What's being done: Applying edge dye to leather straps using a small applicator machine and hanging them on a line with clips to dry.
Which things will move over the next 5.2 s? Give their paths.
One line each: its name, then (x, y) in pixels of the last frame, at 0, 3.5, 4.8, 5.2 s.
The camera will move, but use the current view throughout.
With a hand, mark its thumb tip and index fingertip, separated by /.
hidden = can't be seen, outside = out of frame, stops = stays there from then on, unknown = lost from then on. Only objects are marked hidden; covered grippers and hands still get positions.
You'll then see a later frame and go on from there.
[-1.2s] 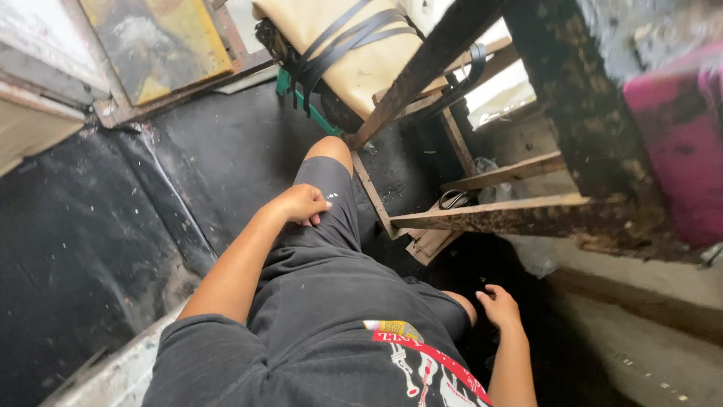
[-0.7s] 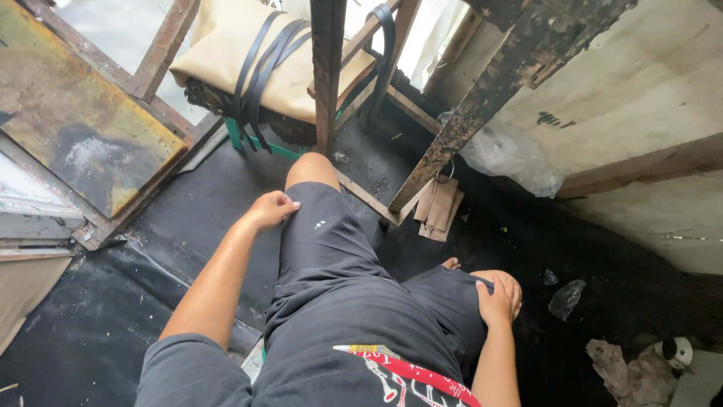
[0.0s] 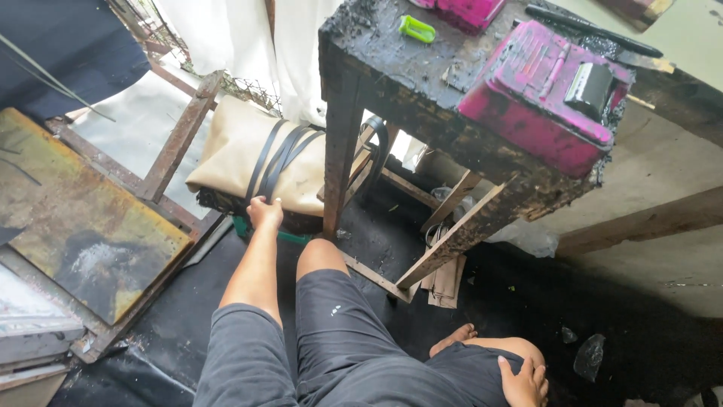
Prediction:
black leather strap: (267, 161) (399, 307) (498, 293) (482, 276)
left hand: (278, 198)/(264, 198) (205, 239)/(212, 230) (414, 276)/(420, 258) (401, 260)/(408, 238)
right hand: (504, 352)/(534, 358) (579, 356)/(589, 347) (581, 338)/(566, 314) (554, 320)/(544, 316)

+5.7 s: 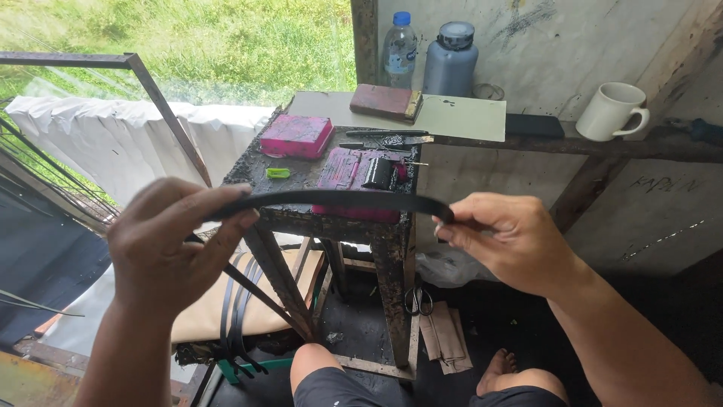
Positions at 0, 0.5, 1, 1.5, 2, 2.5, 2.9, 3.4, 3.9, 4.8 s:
black leather strap: (305, 197) (272, 97) (234, 77) (213, 77) (155, 83) (177, 133) (189, 162) (214, 171) (224, 166) (231, 170)
left hand: (251, 212)/(241, 192) (240, 95)/(230, 91) (198, 76)/(189, 65) (186, 71)/(170, 64) (146, 82)/(126, 68) (174, 143)/(169, 132) (172, 181)/(175, 170) (331, 169)/(337, 151) (348, 168)/(356, 164) (354, 164)/(359, 157)
right hand: (440, 237)/(438, 225) (411, 158)/(409, 145) (388, 160)/(397, 136) (381, 165)/(386, 141) (382, 162)/(375, 137) (370, 162)/(359, 151) (367, 163)/(356, 163) (375, 162)/(360, 161) (383, 163)/(368, 160) (443, 169)/(430, 167)

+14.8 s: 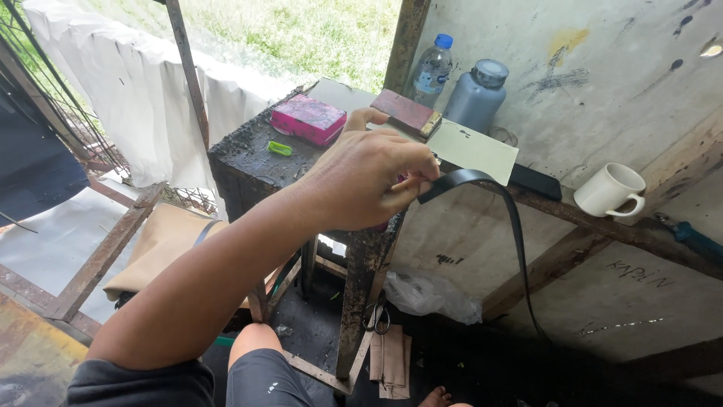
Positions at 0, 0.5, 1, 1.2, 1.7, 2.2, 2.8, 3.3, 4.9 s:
black leather strap: (523, 260) (501, 283) outside outside outside outside outside outside hidden
left hand: (423, 182)/(431, 185) (436, 224)/(434, 217) (515, 279)/(509, 276) (573, 313)/(565, 302) outside outside outside unknown

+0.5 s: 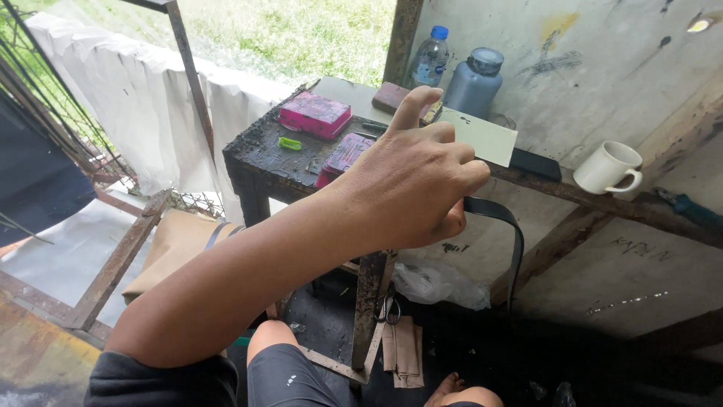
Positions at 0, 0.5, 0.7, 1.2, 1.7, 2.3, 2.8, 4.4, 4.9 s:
black leather strap: (517, 254) outside outside (687, 384) outside outside outside hidden hidden
left hand: (451, 203)/(450, 197) (532, 247)/(526, 244) (588, 275)/(579, 266) outside outside outside outside unknown

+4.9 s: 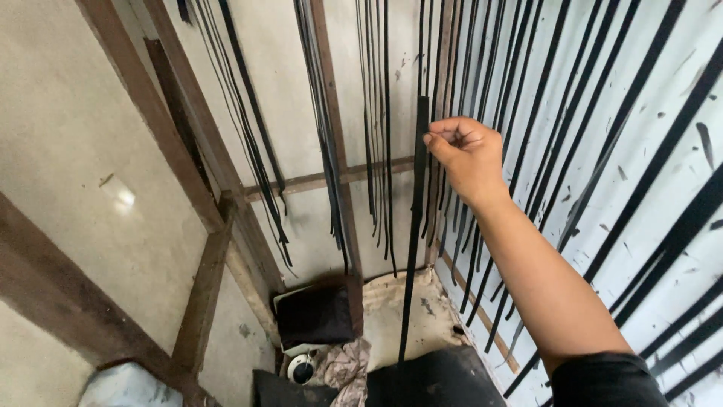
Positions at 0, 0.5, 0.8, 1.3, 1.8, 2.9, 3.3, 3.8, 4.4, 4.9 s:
black leather strap: (413, 232) (405, 187) (380, 183) (309, 147) (251, 119) (227, 97) (219, 88) (213, 91) stops
right hand: (429, 140)/(432, 128) (405, 118)/(405, 108) (371, 121)/(370, 108) (302, 91)/(301, 83) (233, 50)/(229, 43) (194, 6)/outside (190, 5)/outside outside outside outside

